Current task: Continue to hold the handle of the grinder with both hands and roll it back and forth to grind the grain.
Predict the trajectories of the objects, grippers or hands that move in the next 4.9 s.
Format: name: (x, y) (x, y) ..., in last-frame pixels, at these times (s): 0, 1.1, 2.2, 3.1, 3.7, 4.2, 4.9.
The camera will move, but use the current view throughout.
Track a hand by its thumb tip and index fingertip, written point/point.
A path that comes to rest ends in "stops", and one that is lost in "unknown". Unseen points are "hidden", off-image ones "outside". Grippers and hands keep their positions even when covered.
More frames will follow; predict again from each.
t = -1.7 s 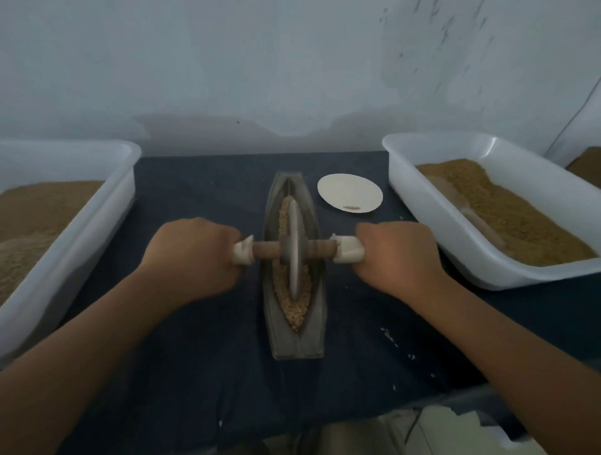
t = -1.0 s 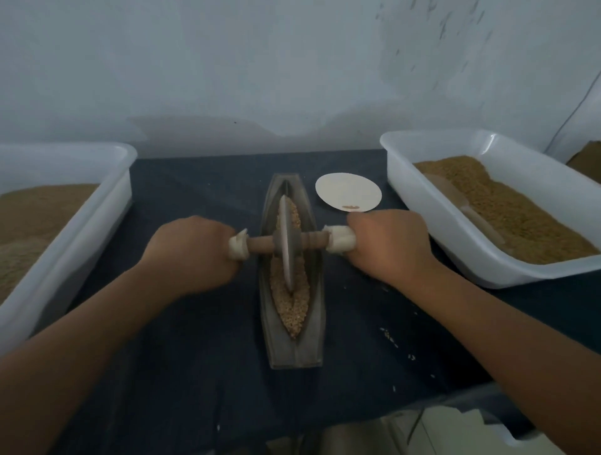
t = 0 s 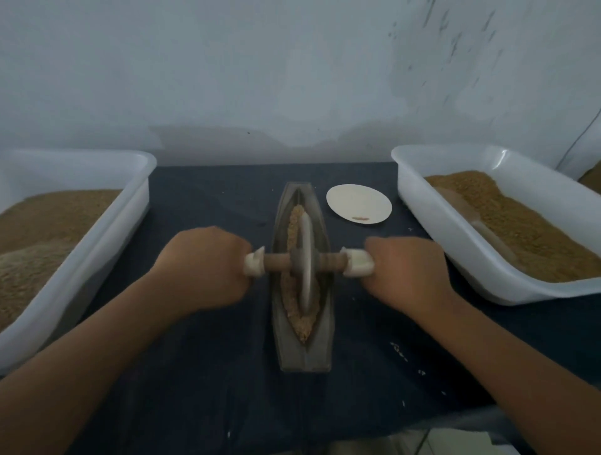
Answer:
metal grinding wheel with handles: (306, 262) (306, 260) (303, 263) (304, 215) (297, 218) (298, 216) (306, 244)
left hand: (247, 267)/(226, 272) (246, 265)/(225, 268) (244, 273)/(221, 276) (260, 215)/(241, 220) (256, 227)/(238, 234) (261, 220)/(241, 227) (252, 247)/(231, 250)
right hand: (361, 274)/(380, 268) (359, 273)/(377, 266) (360, 277)/(375, 268) (346, 223)/(358, 225) (348, 221)/(359, 220) (346, 218)/(358, 217) (354, 253)/(373, 251)

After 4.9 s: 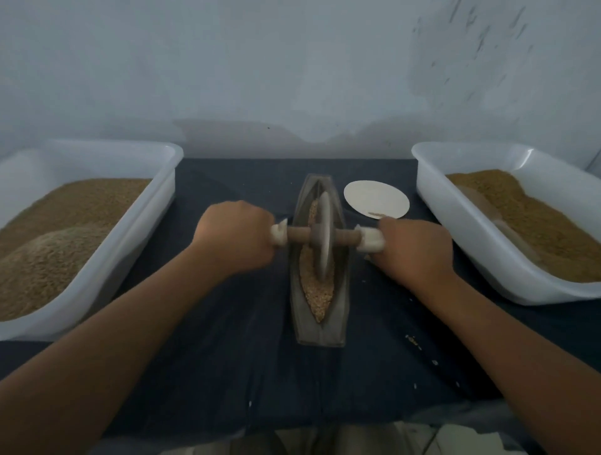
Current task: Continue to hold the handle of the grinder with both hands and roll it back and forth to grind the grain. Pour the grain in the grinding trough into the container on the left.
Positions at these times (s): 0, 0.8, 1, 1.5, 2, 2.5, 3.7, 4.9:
metal grinding wheel with handles: (324, 236) (319, 241) (322, 210) (321, 212) (318, 223) (320, 237) (324, 249) (213, 220)
orange-handled brush: (401, 277) (401, 277) (401, 277) (401, 277) (401, 277) (401, 277) hidden (419, 284)
left hand: (272, 237)/(252, 239) (269, 241)/(247, 248) (285, 211)/(264, 213) (277, 214)/(260, 218) (274, 222)/(254, 232) (270, 239)/(251, 248) (269, 253)/(260, 251) (219, 247)/(216, 266)
right hand: (371, 248)/(390, 246) (371, 253)/(390, 248) (367, 219)/(378, 221) (363, 220)/(378, 223) (366, 229)/(382, 227) (372, 245)/(390, 242) (364, 261)/(381, 258) (407, 267)/(405, 273)

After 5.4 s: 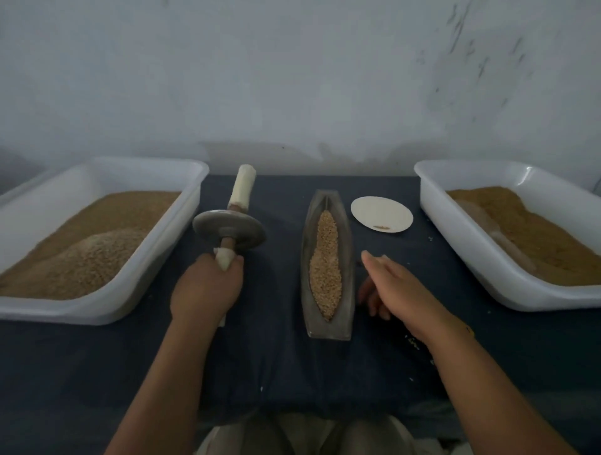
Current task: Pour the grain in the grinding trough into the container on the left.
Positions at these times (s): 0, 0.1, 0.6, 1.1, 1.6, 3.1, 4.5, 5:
boat-shaped grinding trough: (327, 265) (327, 265) (324, 265) (316, 268) (276, 258) outside (0, 75) (24, 76)
orange-handled brush: (415, 291) (417, 295) (417, 295) (417, 295) (414, 278) outside (64, 156) (98, 185)
left hand: (238, 253)/(220, 266) (240, 257)/(211, 256) (309, 219)/(327, 238) (311, 238)/(333, 242) (264, 227)/(291, 216) outside (5, 69)/(12, 79) (32, 77)/(27, 72)
right hand: (361, 250)/(353, 270) (346, 245)/(344, 276) (345, 268)/(337, 278) (371, 246)/(356, 264) (417, 292)/(441, 307) (64, 93)/(58, 82) (113, 159)/(92, 156) (134, 176)/(109, 179)

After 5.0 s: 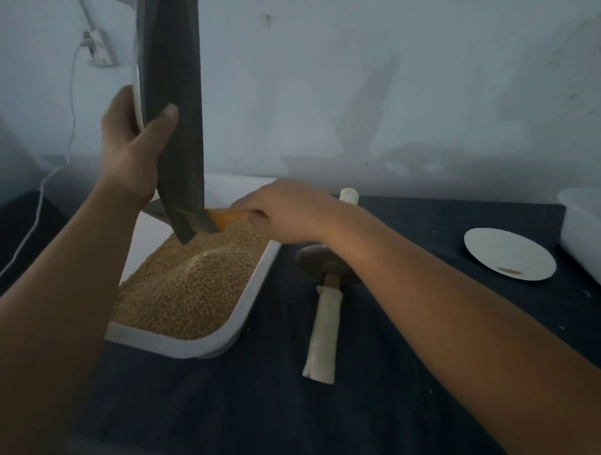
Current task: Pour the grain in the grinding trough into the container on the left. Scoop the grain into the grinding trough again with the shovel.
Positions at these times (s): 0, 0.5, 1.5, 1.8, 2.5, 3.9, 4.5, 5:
boat-shaped grinding trough: (174, 108) (175, 99) (299, 172) (348, 201) (463, 324) (459, 328) (452, 324) (452, 326)
orange-handled brush: (224, 218) (221, 179) (397, 142) (535, 153) (547, 274) (546, 323) stops
left hand: (175, 107)/(167, 101) (180, 99)/(169, 87) unknown
right hand: (248, 204)/(223, 205) (250, 185)/(229, 178) (386, 176)/(369, 170) (474, 171)/(463, 207) (491, 310)/(501, 293) outside outside outside

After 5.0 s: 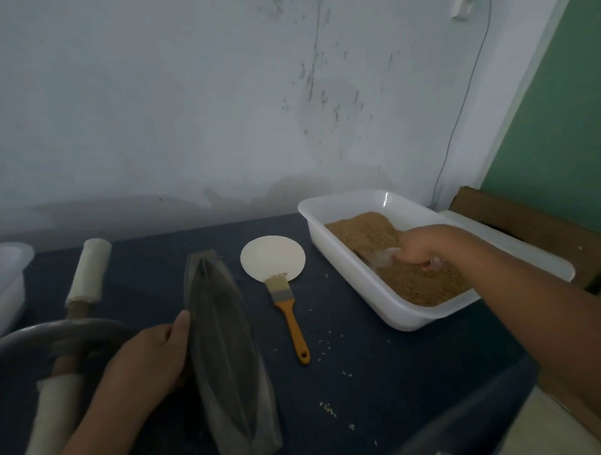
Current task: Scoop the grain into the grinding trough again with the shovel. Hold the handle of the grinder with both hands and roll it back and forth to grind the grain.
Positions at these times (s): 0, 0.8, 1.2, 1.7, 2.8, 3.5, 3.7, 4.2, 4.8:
metal grinding wheel with handles: (68, 341) (68, 341) (68, 341) (68, 341) (68, 341) (68, 341) (68, 341) (62, 345) (99, 295)
boat-shaped grinding trough: (226, 349) (225, 350) (227, 350) (225, 349) (216, 354) (210, 361) (208, 364) (209, 370) (209, 370)
clear plastic scoop: (385, 257) (372, 230) (384, 225) (276, 288) (265, 351) (380, 253) (378, 257) (373, 279) (373, 279)
left hand: (184, 306)/(181, 353) (188, 307)/(183, 347) (191, 309)/(189, 351) (188, 311)/(184, 349) (194, 313)/(188, 351) (183, 331)/(169, 361) (184, 317)/(172, 363) (118, 384)/(71, 395) (77, 361)/(58, 353)
right hand: (395, 255)/(413, 261) (374, 239)/(381, 241) (392, 233)/(400, 241) (296, 290)/(311, 302) (307, 326)/(309, 323) (389, 255)/(400, 245) (379, 266)/(395, 247) (323, 251)/(329, 239) (215, 271)/(177, 200)

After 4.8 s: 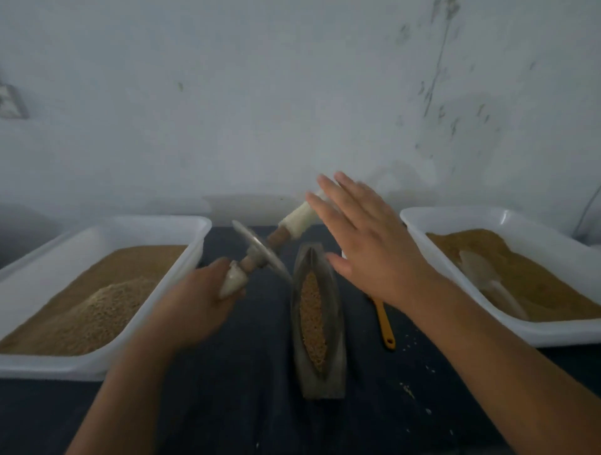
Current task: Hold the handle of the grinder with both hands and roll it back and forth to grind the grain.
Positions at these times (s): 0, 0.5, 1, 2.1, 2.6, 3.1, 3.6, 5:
metal grinding wheel with handles: (262, 250) (318, 309) (320, 309) (322, 313) (319, 294) (316, 269) (318, 293) (315, 279)
left hand: (242, 291)/(235, 282) (276, 318)/(276, 310) (273, 314)/(259, 313) (270, 325)/(261, 320) (275, 304)/(270, 301) (279, 280)/(272, 278) (275, 302)/(269, 299) (278, 289)/(269, 287)
right hand: (332, 250)/(317, 195) (355, 312)/(364, 310) (358, 317)/(363, 307) (361, 325)/(373, 318) (348, 306)/(361, 294) (366, 274)/(370, 275) (352, 296)/(362, 298) (347, 272)/(361, 284)

